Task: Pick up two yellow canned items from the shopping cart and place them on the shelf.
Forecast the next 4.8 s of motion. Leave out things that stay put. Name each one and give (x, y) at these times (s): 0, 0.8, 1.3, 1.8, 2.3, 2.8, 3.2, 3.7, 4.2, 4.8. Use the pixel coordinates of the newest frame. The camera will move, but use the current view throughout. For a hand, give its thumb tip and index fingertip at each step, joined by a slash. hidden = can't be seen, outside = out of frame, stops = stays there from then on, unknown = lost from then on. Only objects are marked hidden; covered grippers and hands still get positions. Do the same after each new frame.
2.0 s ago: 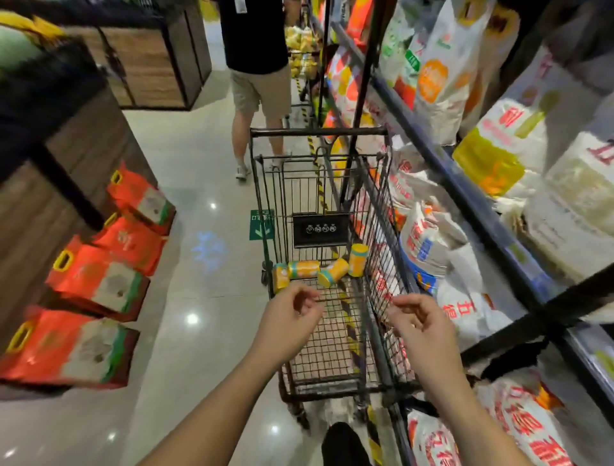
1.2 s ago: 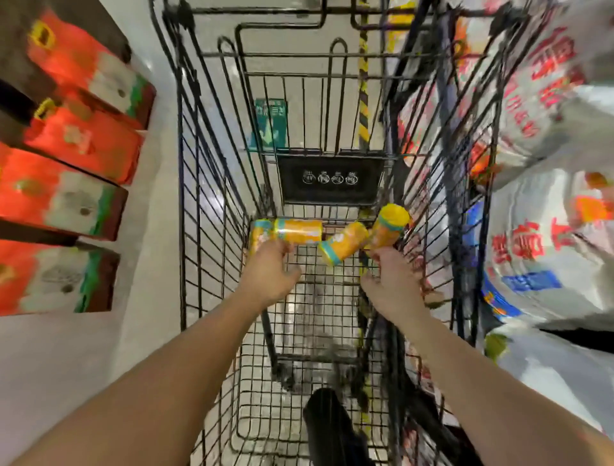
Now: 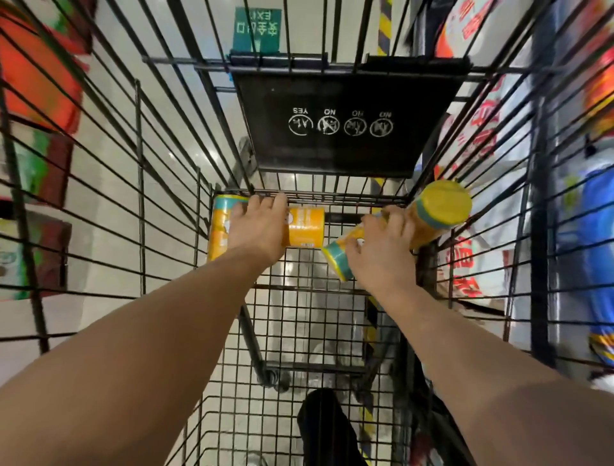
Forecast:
yellow can-shaped roll with teal band: (296, 228) (274, 254) (266, 304) hidden hidden hidden hidden hidden hidden hidden
yellow can-shaped roll with teal band: (353, 250) (371, 260) (355, 326) outside hidden hidden hidden hidden hidden hidden
left hand: (282, 240)/(282, 203) (291, 274)/(256, 258) (296, 337)/(246, 303) unknown
right hand: (351, 236)/(365, 218) (356, 250)/(376, 264) (339, 329)/(360, 320) unknown

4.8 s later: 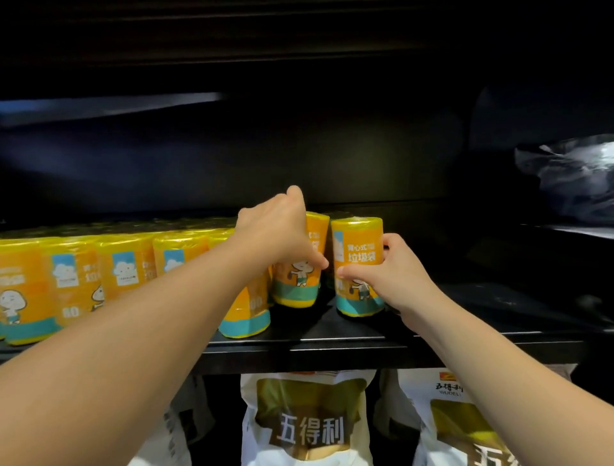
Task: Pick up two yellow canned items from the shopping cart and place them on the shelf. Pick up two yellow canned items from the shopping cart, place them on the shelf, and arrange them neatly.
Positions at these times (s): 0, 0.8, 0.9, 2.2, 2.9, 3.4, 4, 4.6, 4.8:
yellow can-shaped roll with teal band: (359, 266) (342, 265) (341, 264) (338, 266) hidden hidden hidden hidden hidden
left hand: (330, 262)/(297, 205) (321, 265)/(289, 220) (321, 264)/(289, 223) (284, 240)/(271, 216) outside unknown
right hand: (335, 267)/(365, 238) (319, 269)/(350, 239) (319, 270)/(349, 240) (324, 261)/(352, 223) outside outside outside outside outside

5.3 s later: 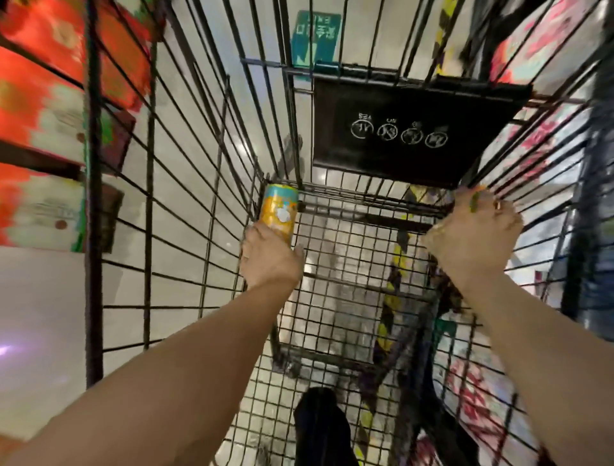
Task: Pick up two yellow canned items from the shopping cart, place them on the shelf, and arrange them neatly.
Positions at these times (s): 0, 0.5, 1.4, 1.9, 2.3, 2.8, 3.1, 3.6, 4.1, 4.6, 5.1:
yellow can-shaped roll with teal band: (277, 216) (286, 218) (272, 350) hidden hidden hidden hidden hidden hidden hidden hidden
yellow can-shaped roll with teal band: (459, 223) (452, 233) (403, 371) hidden hidden hidden hidden hidden hidden hidden hidden
left hand: (299, 245)/(255, 225) (300, 245)/(265, 223) (268, 410)/(205, 324) unknown
right hand: (449, 239)/(466, 198) (443, 245)/(472, 212) (415, 419)/(407, 401) unknown

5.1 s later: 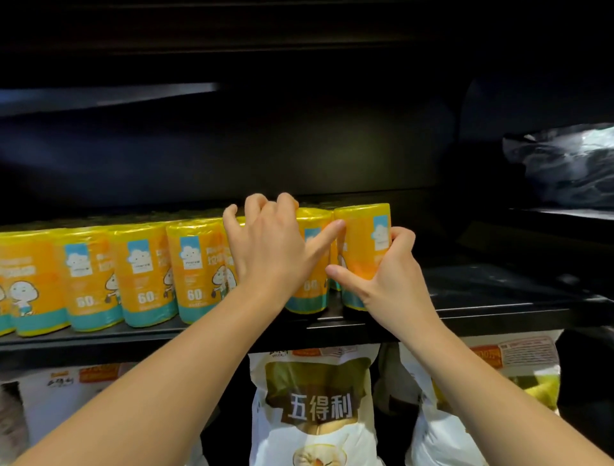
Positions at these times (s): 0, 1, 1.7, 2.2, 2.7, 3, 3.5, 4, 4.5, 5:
yellow can-shaped roll with teal band: (365, 257) (352, 261) (346, 261) (347, 260) (350, 260) stops
left hand: (342, 215)/(297, 209) (330, 229)/(297, 208) (326, 232)/(301, 208) (325, 233)/(304, 210) (323, 236)/(304, 208) (323, 236)/(304, 209) (322, 236)/(305, 209) (321, 237)/(306, 209) (314, 237)/(310, 207) (317, 240)/(312, 204)
right hand: (328, 271)/(376, 227) (338, 251)/(378, 204) (331, 231)/(347, 211) (345, 231)/(350, 212) (342, 239)/(348, 210) (349, 239)/(344, 203) (356, 237)/(342, 203) stops

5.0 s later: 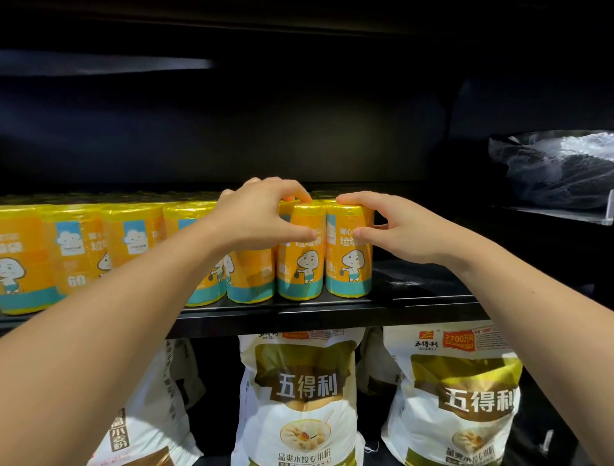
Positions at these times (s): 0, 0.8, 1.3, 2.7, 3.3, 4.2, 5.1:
left hand: (316, 228)/(311, 193) (314, 230)/(307, 198) (308, 236)/(305, 195) (251, 238)/(261, 199) (273, 232)/(251, 197) (249, 238)/(261, 198) (227, 224)/(212, 190)
right hand: (351, 230)/(337, 194) (352, 230)/(338, 195) (337, 229)/(333, 198) (282, 231)/(278, 196) (282, 230)/(278, 194) (283, 231)/(280, 196) (263, 232)/(260, 185)

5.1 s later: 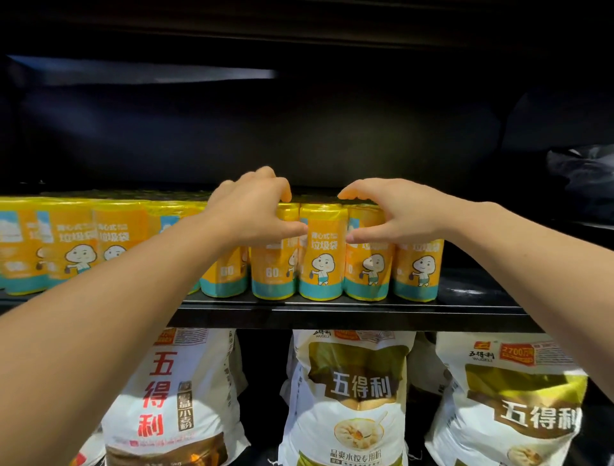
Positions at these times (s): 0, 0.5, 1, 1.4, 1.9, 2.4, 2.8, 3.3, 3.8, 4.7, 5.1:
left hand: (310, 225)/(292, 193) (291, 232)/(283, 200) (275, 232)/(286, 199) (275, 234)/(289, 199) (277, 231)/(289, 199) (242, 224)/(230, 198) (252, 230)/(234, 196) (238, 228)/(238, 197) (230, 231)/(242, 200) (219, 231)/(240, 197) (218, 235)/(223, 191)
right hand: (343, 234)/(336, 190) (309, 236)/(302, 199) (309, 237)/(303, 200) (307, 237)/(302, 200) (305, 237)/(301, 201) (276, 233)/(275, 190) (250, 236)/(259, 201) (260, 239)/(260, 202) stops

